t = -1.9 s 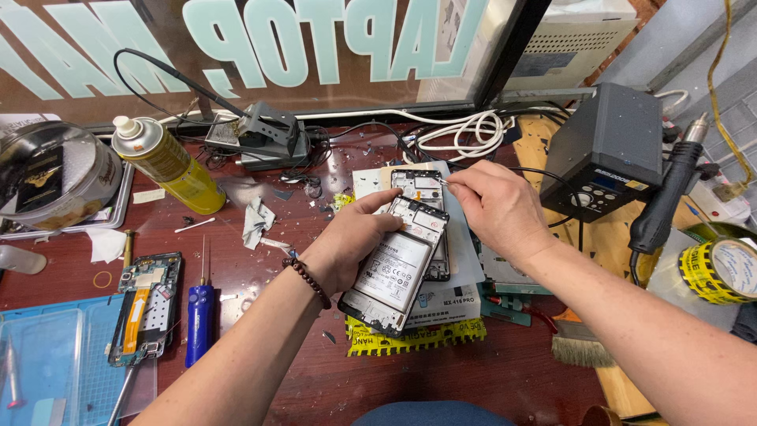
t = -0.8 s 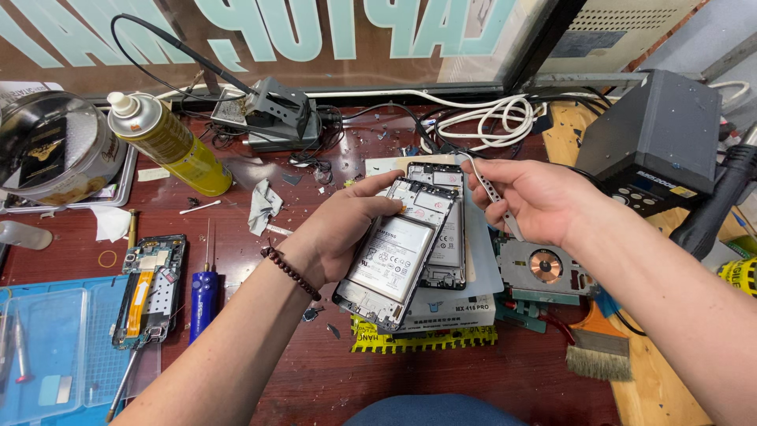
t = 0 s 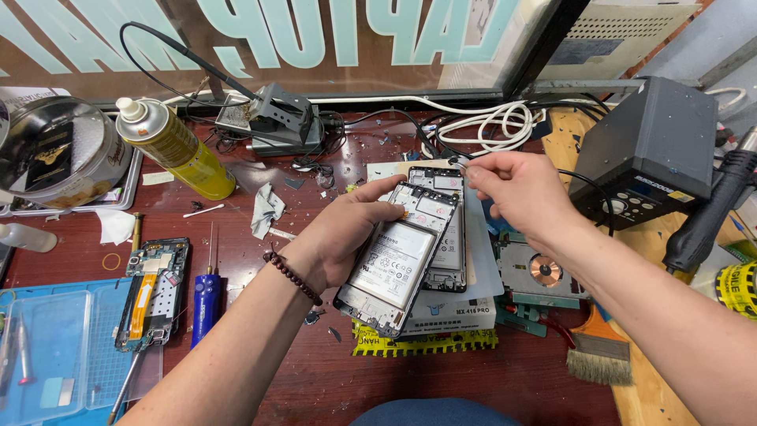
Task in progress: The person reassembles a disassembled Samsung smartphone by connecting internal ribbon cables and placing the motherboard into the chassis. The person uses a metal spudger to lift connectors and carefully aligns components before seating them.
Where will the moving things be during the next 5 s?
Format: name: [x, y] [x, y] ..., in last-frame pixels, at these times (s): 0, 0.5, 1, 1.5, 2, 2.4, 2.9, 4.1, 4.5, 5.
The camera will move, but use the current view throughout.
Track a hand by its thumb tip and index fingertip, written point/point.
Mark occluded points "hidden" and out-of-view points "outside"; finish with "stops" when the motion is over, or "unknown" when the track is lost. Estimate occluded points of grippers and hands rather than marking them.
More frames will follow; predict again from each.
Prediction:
Samsung phone chassis with battery: [397, 258] [396, 269] [399, 265] [399, 265] [399, 264] [401, 265] [402, 263] [406, 256] [410, 258] [413, 258]
metal tweezers: [479, 183] [439, 174] [438, 175] [437, 175] [444, 174] [465, 156] [456, 149] [475, 182] [484, 194] [490, 185]
left hand: [403, 208]/[415, 177] [417, 232]/[422, 183] [428, 229]/[435, 178] [426, 229]/[434, 181] [426, 228]/[432, 182] [427, 228]/[436, 183] [430, 227]/[439, 185] [409, 201]/[426, 196] [417, 202]/[435, 194] [422, 200]/[442, 189]
right hand: [469, 173]/[463, 175] [452, 178]/[452, 173] [452, 182]/[446, 174] [453, 184]/[446, 174] [456, 180]/[454, 173] [436, 174]/[442, 161] [435, 172]/[437, 171] [464, 194]/[460, 174] [472, 199]/[468, 182] [479, 193]/[474, 177]

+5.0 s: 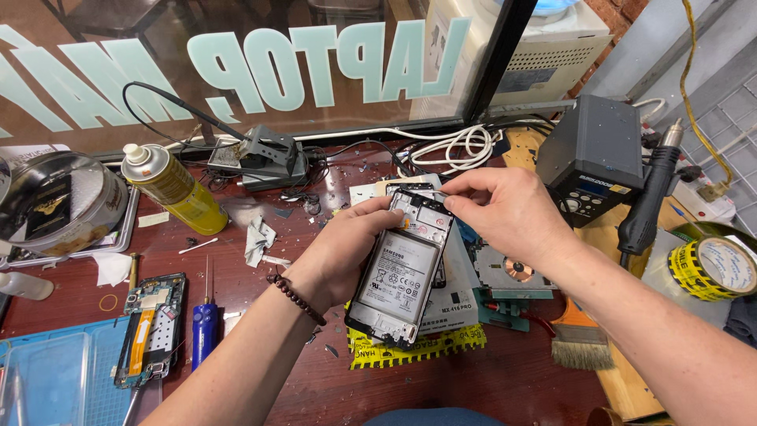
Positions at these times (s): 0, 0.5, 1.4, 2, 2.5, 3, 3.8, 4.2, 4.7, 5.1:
Samsung phone chassis with battery: [400, 269] [415, 230] [344, 259] [387, 242] [401, 247] [402, 253] [405, 260] [412, 245] [417, 233] [420, 234]
metal tweezers: [461, 195] [468, 217] [391, 246] [425, 203] [433, 205] [439, 202] [423, 212] [433, 204] stops
left hand: [402, 214]/[419, 203] [371, 191]/[406, 188] [308, 223]/[356, 224] [362, 194]/[413, 203] [383, 195]/[433, 210] [394, 202]/[443, 217] [405, 204]/[449, 227] [396, 192]/[443, 210] [402, 197]/[424, 193] [412, 208]/[424, 193]
right hand: [452, 203]/[447, 191] [441, 228]/[437, 223] [374, 263]/[374, 272] [405, 205]/[400, 199] [418, 203]/[415, 196] [420, 204]/[418, 199] [435, 215]/[432, 209] [438, 211]/[434, 205] [434, 198]/[429, 184] [436, 203]/[426, 194]

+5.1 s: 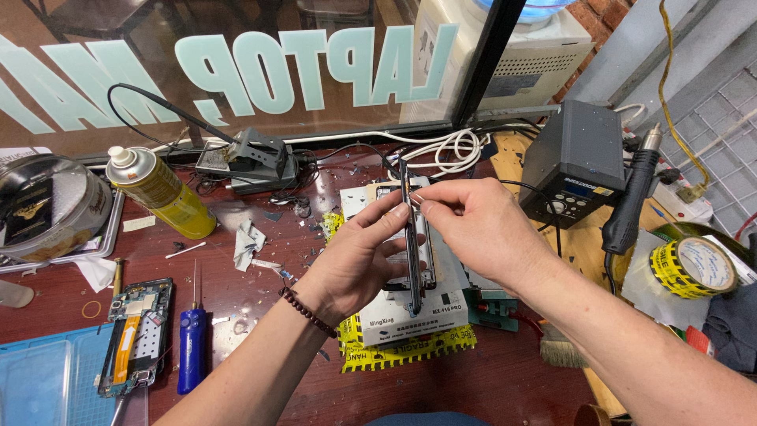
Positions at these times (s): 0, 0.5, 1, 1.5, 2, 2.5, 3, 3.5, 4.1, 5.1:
Samsung phone chassis with battery: [410, 237] [411, 237] [422, 237] [427, 239] [430, 239] [432, 241] [429, 244] [430, 242] [402, 237] [225, 290]
metal tweezers: [421, 201] [420, 202] [422, 203] [424, 201] [426, 197] [427, 193] [432, 191] [438, 190] [491, 201] [433, 207]
left hand: [402, 211]/[414, 196] [404, 210]/[415, 195] [411, 212]/[406, 199] [417, 212]/[410, 197] [420, 208]/[418, 196] [419, 206]/[424, 201] [420, 199]/[426, 211] [424, 198]/[426, 212] [371, 193]/[421, 203] [228, 285]/[229, 277]
right hand: [426, 206]/[416, 197] [429, 209]/[417, 200] [428, 207]/[421, 199] [433, 208]/[427, 198] [434, 206]/[427, 199] [441, 205]/[433, 188] [445, 198]/[438, 185] [449, 188]/[443, 175] [476, 157]/[465, 156] [418, 181]/[409, 180]

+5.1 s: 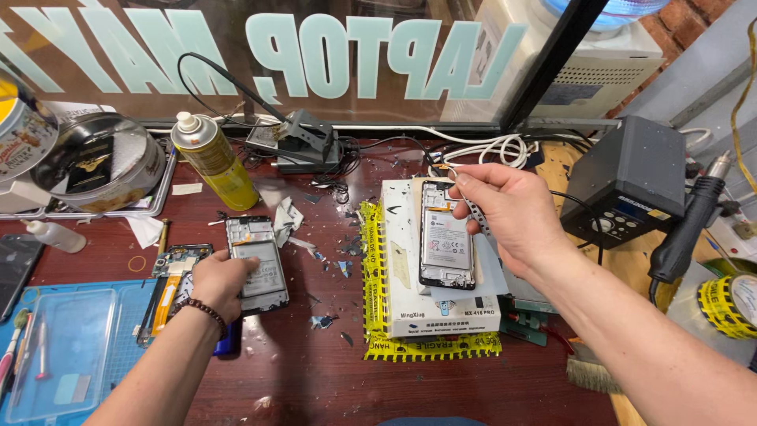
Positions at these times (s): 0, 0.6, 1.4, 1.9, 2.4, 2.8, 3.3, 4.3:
Samsung phone chassis with battery: [257, 263] [276, 275] [284, 262] stops
metal tweezers: [473, 208] [449, 203] [432, 215] stops
left hand: [257, 259]/[258, 251] [286, 271]/[254, 266] [416, 212]/[421, 203] stops
right hand: [463, 180]/[453, 178] [457, 209]/[452, 196] [444, 220]/[437, 211] [442, 222]/[435, 211] [439, 221]/[435, 214] [439, 217]/[440, 207] [441, 217]/[439, 212] [439, 210]/[438, 207]

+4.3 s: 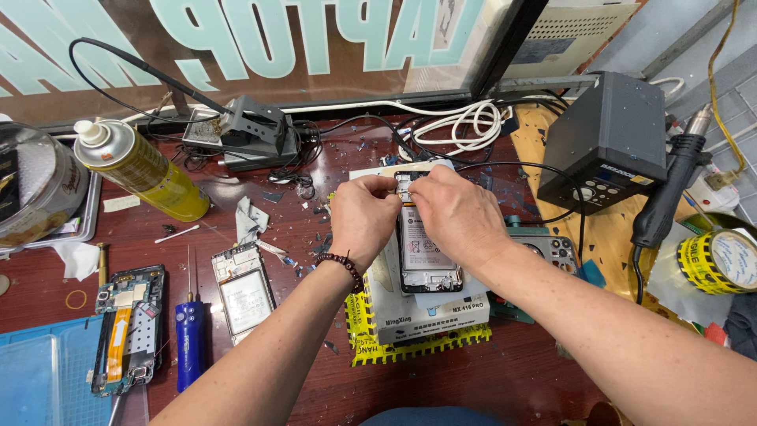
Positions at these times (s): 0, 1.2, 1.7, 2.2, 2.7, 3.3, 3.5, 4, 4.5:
black phone chassis with battery: [427, 232] [428, 223] [428, 223] [422, 218] [397, 210] [409, 215] [408, 212] [396, 210] [403, 212]
metal tweezers: [408, 199] [444, 211] [459, 216] [465, 214] [477, 219] [461, 174] [480, 163] [466, 218] [467, 198]
left hand: [391, 197]/[393, 185] [419, 229]/[397, 234] [413, 232]/[385, 222] [397, 222]/[392, 227] [376, 208]/[374, 209] [378, 211]/[375, 196] [373, 205]/[370, 191] [368, 200]/[364, 191] [375, 210]/[371, 171]
right hand: [415, 196]/[414, 192] [436, 221]/[440, 209] [447, 225]/[450, 211] [444, 223]/[445, 227] [450, 227]/[455, 227] [445, 182]/[445, 167] [458, 164]/[460, 147] [449, 226]/[451, 217] [452, 207]/[452, 207]

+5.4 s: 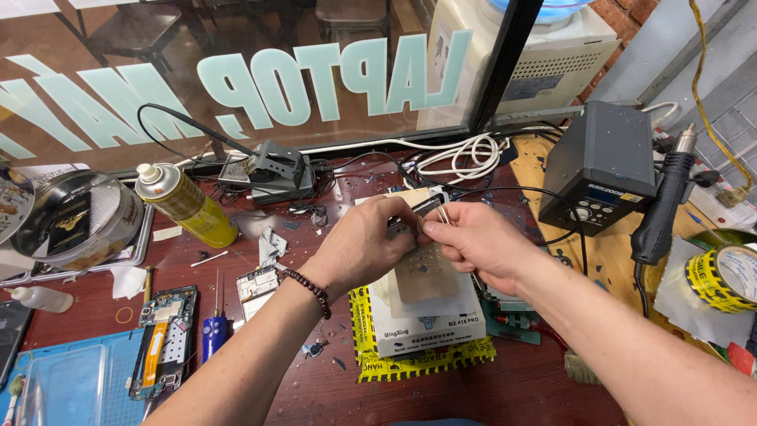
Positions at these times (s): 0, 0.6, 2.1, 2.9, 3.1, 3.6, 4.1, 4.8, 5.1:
black phone chassis with battery: [408, 225] [407, 234] [397, 239] [402, 240] [403, 241] [405, 236] stops
metal tweezers: [444, 217] [433, 206] [420, 198] [460, 202] [459, 202] [477, 209] [469, 210] stops
left hand: [409, 236]/[409, 225] [387, 226]/[404, 192] [411, 199]/[403, 209] [419, 213]/[402, 216] [419, 212]/[402, 215] [419, 213]/[404, 216] stops
right hand: [423, 225]/[422, 230] [435, 214]/[438, 204] [433, 209]/[428, 197] [437, 201]/[436, 203] [435, 203]/[435, 206] [456, 201]/[448, 195] [451, 214]/[446, 204] stops

